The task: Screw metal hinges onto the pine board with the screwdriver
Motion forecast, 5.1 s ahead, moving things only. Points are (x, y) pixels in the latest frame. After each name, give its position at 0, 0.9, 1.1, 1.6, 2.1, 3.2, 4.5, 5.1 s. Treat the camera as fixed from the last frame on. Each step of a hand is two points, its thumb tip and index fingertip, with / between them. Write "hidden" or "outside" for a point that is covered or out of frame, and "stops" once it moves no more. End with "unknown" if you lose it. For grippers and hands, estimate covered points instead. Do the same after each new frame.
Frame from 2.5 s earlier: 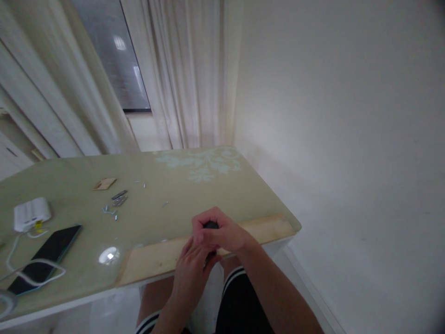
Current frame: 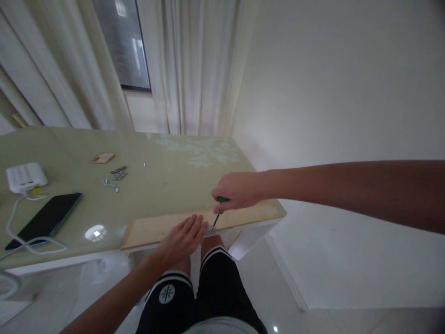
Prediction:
green-handled screwdriver: (220, 206) (218, 218) (223, 204) (224, 206) (218, 211) (228, 204) (220, 205) (220, 201)
right hand: (216, 208)/(225, 207) (213, 217)/(219, 208) (209, 197)/(223, 191) (214, 198)/(226, 193) (199, 200)/(208, 197) (216, 182)/(220, 198) (206, 187)/(213, 196) (211, 176)/(214, 189)

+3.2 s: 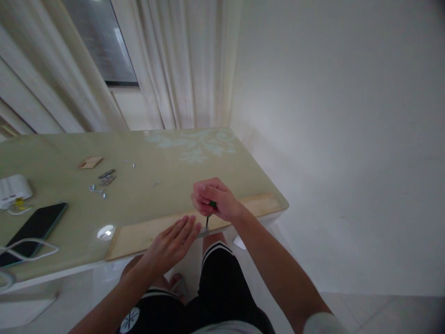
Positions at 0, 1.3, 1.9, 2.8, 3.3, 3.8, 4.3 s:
green-handled screwdriver: (211, 209) (202, 210) (204, 204) (203, 182) (200, 177) stops
long pine board: (197, 224) (197, 225) (196, 225) (195, 218) (194, 214) stops
small metal hinge: (204, 233) (203, 232) (204, 234) (201, 223) (202, 215) stops
left hand: (187, 239)/(200, 227) (185, 239)/(199, 227) (187, 240)/(199, 227) (191, 225)/(197, 216) (191, 221)/(196, 213) stops
right hand: (192, 185)/(204, 201) (181, 192)/(194, 200) (190, 177)/(199, 190) (188, 160)/(203, 163) (183, 159)/(196, 162) (188, 162)/(195, 163) (187, 160)/(190, 159)

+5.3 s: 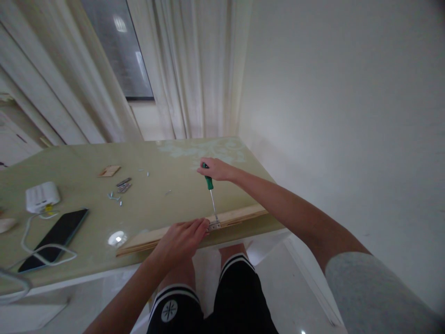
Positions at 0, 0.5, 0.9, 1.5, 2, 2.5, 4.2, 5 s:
green-handled screwdriver: (210, 186) (213, 186) (213, 188) (213, 188) (217, 212) (230, 224) (217, 240) (235, 223)
long pine board: (208, 225) (208, 224) (209, 224) (209, 226) (207, 241) (204, 236) stops
small metal hinge: (215, 225) (215, 226) (216, 225) (215, 228) (218, 247) (217, 243) stops
left hand: (206, 231)/(208, 223) (205, 231)/(208, 223) (206, 232)/(210, 224) (205, 233)/(209, 225) (204, 257)/(212, 241) stops
right hand: (197, 171)/(203, 170) (201, 173)/(208, 170) (199, 175)/(207, 172) (193, 161)/(206, 167) (201, 194)/(216, 199) (225, 225)/(241, 219) (223, 250)/(232, 255) (231, 235)/(249, 218)

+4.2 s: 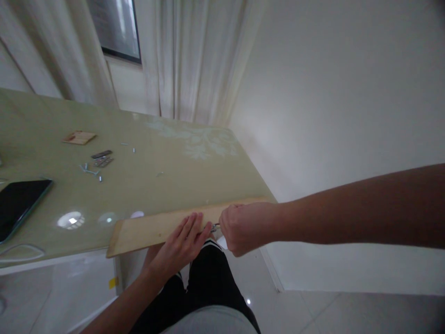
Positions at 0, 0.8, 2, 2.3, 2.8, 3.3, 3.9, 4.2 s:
green-handled screwdriver: (221, 224) (235, 209) (225, 212) (231, 197) (239, 208) (230, 202) (227, 202) (226, 197)
right hand: (227, 232)/(235, 237) (232, 220)/(247, 207) (208, 195)/(215, 192) (222, 181)/(218, 191) (240, 200)/(238, 214) (205, 205)/(221, 211) (210, 199)/(214, 208) (213, 185)/(212, 197)

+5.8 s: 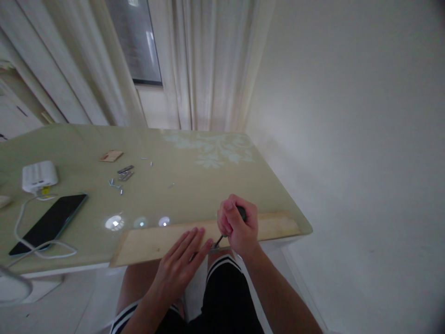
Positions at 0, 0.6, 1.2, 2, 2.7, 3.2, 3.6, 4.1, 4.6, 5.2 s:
green-handled screwdriver: (232, 225) (235, 227) (234, 230) (228, 224) (240, 216) (228, 214) (219, 218) (230, 222) (229, 223) (220, 220)
right hand: (230, 199)/(234, 220) (225, 213)/(230, 230) (223, 217)/(228, 225) (213, 195)/(219, 216) (231, 193)/(232, 206) (216, 199)/(217, 208) (200, 216)/(203, 222) (214, 218)/(222, 230) (208, 213)/(218, 212) (194, 214)/(205, 221)

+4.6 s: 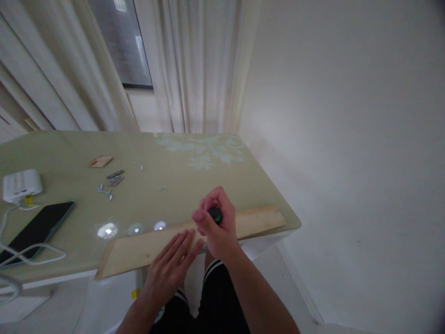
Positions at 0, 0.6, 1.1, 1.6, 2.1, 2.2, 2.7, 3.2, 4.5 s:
green-handled screwdriver: (213, 219) (205, 217) (217, 195) (209, 189) (201, 189) (205, 188) (209, 212) (210, 199) (219, 182)
long pine board: (194, 238) (194, 239) (192, 233) (192, 233) (192, 232) (192, 230) (191, 235) (202, 215) (199, 197)
small metal hinge: (204, 247) (203, 240) (202, 234) (202, 234) (203, 233) (202, 231) (203, 242) (206, 223) (208, 202)
left hand: (187, 256)/(201, 242) (186, 257)/(200, 241) (189, 241)/(197, 231) (185, 239)/(195, 231) (189, 237)/(197, 229) (189, 238)/(196, 229) (190, 250)/(197, 234) (197, 223)/(204, 210) (206, 204)/(209, 196)
right hand: (192, 210)/(203, 210) (178, 213)/(191, 219) (211, 180)/(227, 185) (204, 185)/(210, 181) (189, 179)/(198, 175) (190, 177)/(206, 176) (199, 212)/(213, 200) (200, 205)/(214, 192) (214, 184)/(227, 181)

